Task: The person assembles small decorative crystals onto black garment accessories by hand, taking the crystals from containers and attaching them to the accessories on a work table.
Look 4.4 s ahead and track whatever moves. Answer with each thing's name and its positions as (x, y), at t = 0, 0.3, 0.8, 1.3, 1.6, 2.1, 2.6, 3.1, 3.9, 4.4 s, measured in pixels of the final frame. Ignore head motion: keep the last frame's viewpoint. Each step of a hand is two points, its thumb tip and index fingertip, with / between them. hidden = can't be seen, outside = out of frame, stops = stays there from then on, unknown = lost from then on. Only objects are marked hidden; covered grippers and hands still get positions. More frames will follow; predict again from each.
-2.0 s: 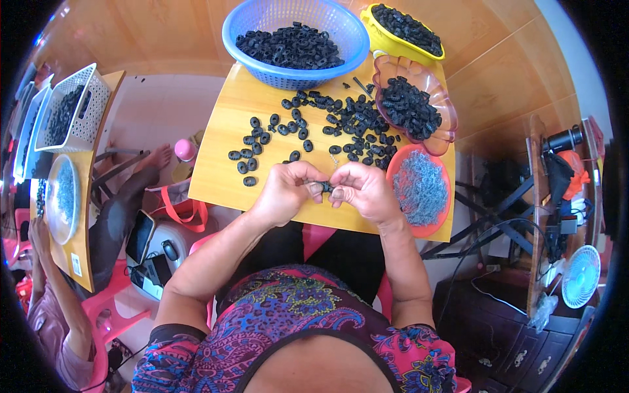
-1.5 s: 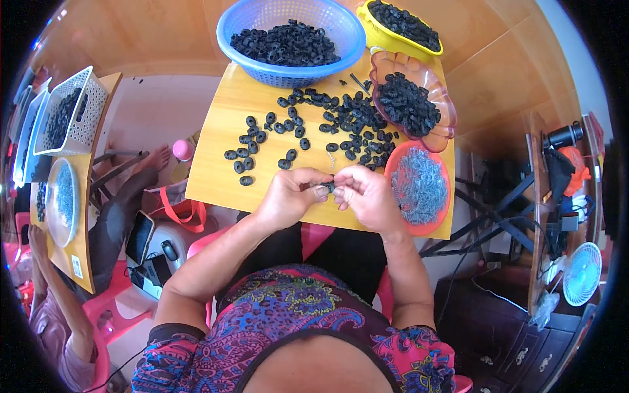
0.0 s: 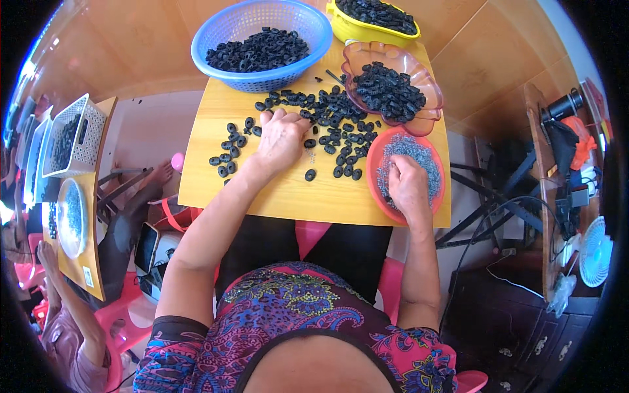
black oval cord stopper: hidden (294, 139) (282, 157) (283, 163) (286, 167) (286, 167) (287, 168) (280, 161) (287, 166) (289, 168)
left hand: (299, 135)/(306, 131) (287, 146)/(293, 136) (277, 160)/(281, 150) (280, 165)/(284, 152) (283, 168)/(287, 158) (280, 167)/(280, 161) (280, 168)/(284, 163) (275, 161)/(281, 154) (280, 166)/(285, 161) (282, 169)/(287, 162)
right hand: (396, 168)/(394, 161) (399, 170)/(395, 161) (319, 162)/(321, 155) (320, 157)/(318, 148) (307, 164)/(307, 158) (298, 174)/(300, 169) (313, 154)/(316, 144) (321, 134)/(325, 131) (302, 174)/(304, 169) (299, 171)/(299, 167)

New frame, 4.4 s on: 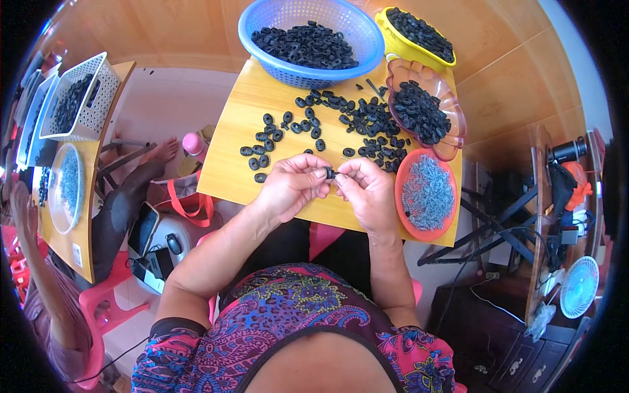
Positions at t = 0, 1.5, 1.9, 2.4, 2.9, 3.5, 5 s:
black oval cord stopper: (329, 173) (390, 147) hidden hidden hidden hidden hidden
black oval cord stopper: (349, 151) (349, 151) (349, 151) (351, 152) (330, 156) (312, 152) (330, 173)
left hand: (321, 172)/(327, 166) (331, 181)/(329, 165) (325, 167)/(324, 154) (343, 156)/(345, 151) (328, 161)/(329, 154) (309, 152)/(316, 146) (324, 169)/(328, 164)
right hand: (339, 178)/(339, 173) (400, 153)/(397, 151) (391, 142)/(393, 135) (364, 144)/(366, 145) (363, 158)/(358, 153) (344, 167)/(343, 160) (343, 178)/(341, 171)

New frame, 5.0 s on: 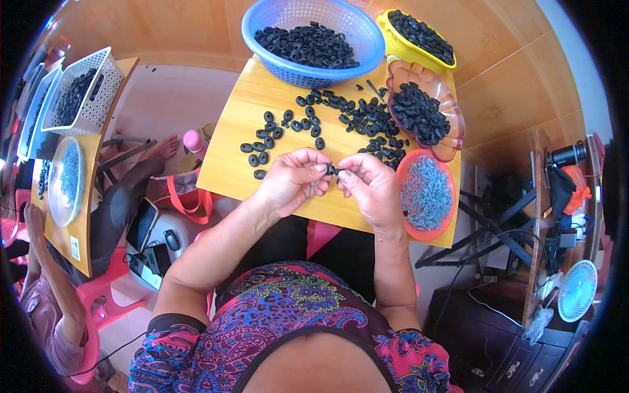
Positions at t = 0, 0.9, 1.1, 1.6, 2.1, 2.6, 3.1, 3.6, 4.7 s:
black oval cord stopper: (329, 170) (332, 178) (335, 180) (431, 120) hidden hidden hidden hidden hidden
black oval cord stopper: hidden hidden hidden hidden hidden hidden (332, 159) (327, 173) (323, 163)
left hand: (323, 167)/(327, 162) (329, 175)/(332, 172) (333, 179)/(335, 177) (329, 170)/(328, 156) (345, 139)/(356, 129) (335, 155)/(342, 151) (328, 152)/(335, 151) (327, 180)/(327, 165) (325, 172)/(328, 159)
right hand: (341, 176)/(340, 169) (338, 186)/(338, 178) (337, 186)/(337, 182) (430, 129)/(432, 125) (410, 186)/(407, 176) (414, 189)/(410, 183) (411, 181)/(411, 174) (358, 178)/(352, 169) (350, 166)/(347, 156)

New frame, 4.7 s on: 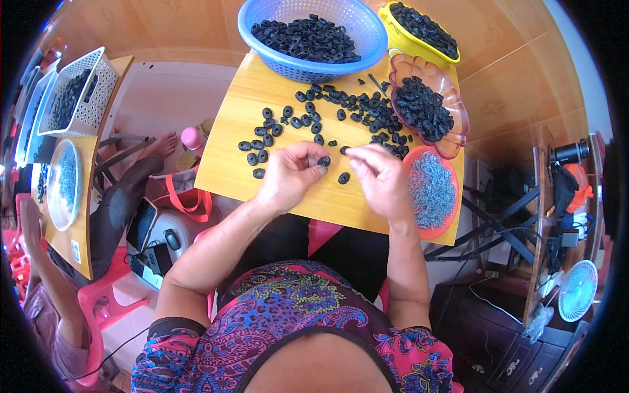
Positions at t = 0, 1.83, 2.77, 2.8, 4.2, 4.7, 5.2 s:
black oval cord stopper: (324, 161) (334, 180) hidden hidden hidden hidden hidden
black oval cord stopper: (345, 150) (345, 150) (345, 150) (345, 150) (336, 173) (332, 170) (325, 165)
left hand: (326, 171)/(329, 157) (328, 181)/(334, 178) (310, 153)/(313, 143) (312, 155)/(317, 145) (335, 180)/(338, 164) (326, 168)/(327, 163) (318, 163)/(320, 159)
right hand: (352, 165)/(349, 155) (343, 184)/(344, 179) (439, 145)/(442, 141) (436, 156)/(439, 151) (358, 186)/(359, 182) (346, 183)/(346, 177) (351, 147)/(352, 144)

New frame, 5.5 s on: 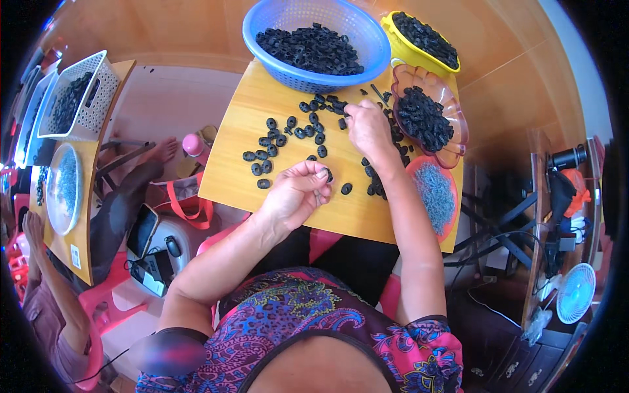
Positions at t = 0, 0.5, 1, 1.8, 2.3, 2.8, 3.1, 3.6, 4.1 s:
black oval cord stopper: hidden hidden hidden hidden hidden hidden (336, 128) (330, 144) (340, 175)
left hand: (324, 173)/(324, 171) (322, 169)/(324, 167) (326, 174)/(325, 171) (332, 180)/(329, 179) (337, 169)/(334, 160) (336, 120)/(342, 113) (328, 127)/(339, 123) (327, 141)/(332, 132) (333, 173)/(337, 166)
right hand: (354, 120)/(351, 114) (349, 179)/(341, 169) (341, 186)/(339, 180) (341, 190)/(342, 184) (417, 147)/(415, 145) (430, 189)/(428, 181) (422, 199)/(416, 188) (420, 196)/(414, 185) (433, 190)/(432, 184)

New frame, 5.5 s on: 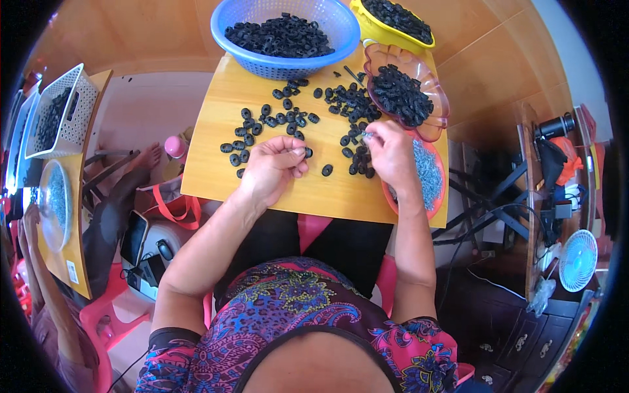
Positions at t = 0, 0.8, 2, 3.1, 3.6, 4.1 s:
black oval cord stopper: (308, 152) (298, 140) (311, 152) (299, 137) (297, 138) (310, 152)
small clump of silver springs: (368, 136) (325, 149) (325, 149) (325, 149) hidden hidden
left hand: (303, 151)/(304, 147) (294, 140)/(297, 141) (303, 150)/(306, 147) (290, 134)/(292, 136) (291, 137)/(295, 136) (303, 149)/(307, 144)
right hand: (369, 139)/(369, 130) (404, 181)/(400, 171) (415, 176)/(413, 173) (354, 135)/(354, 127) (320, 143)/(321, 140) (319, 164)/(321, 167)

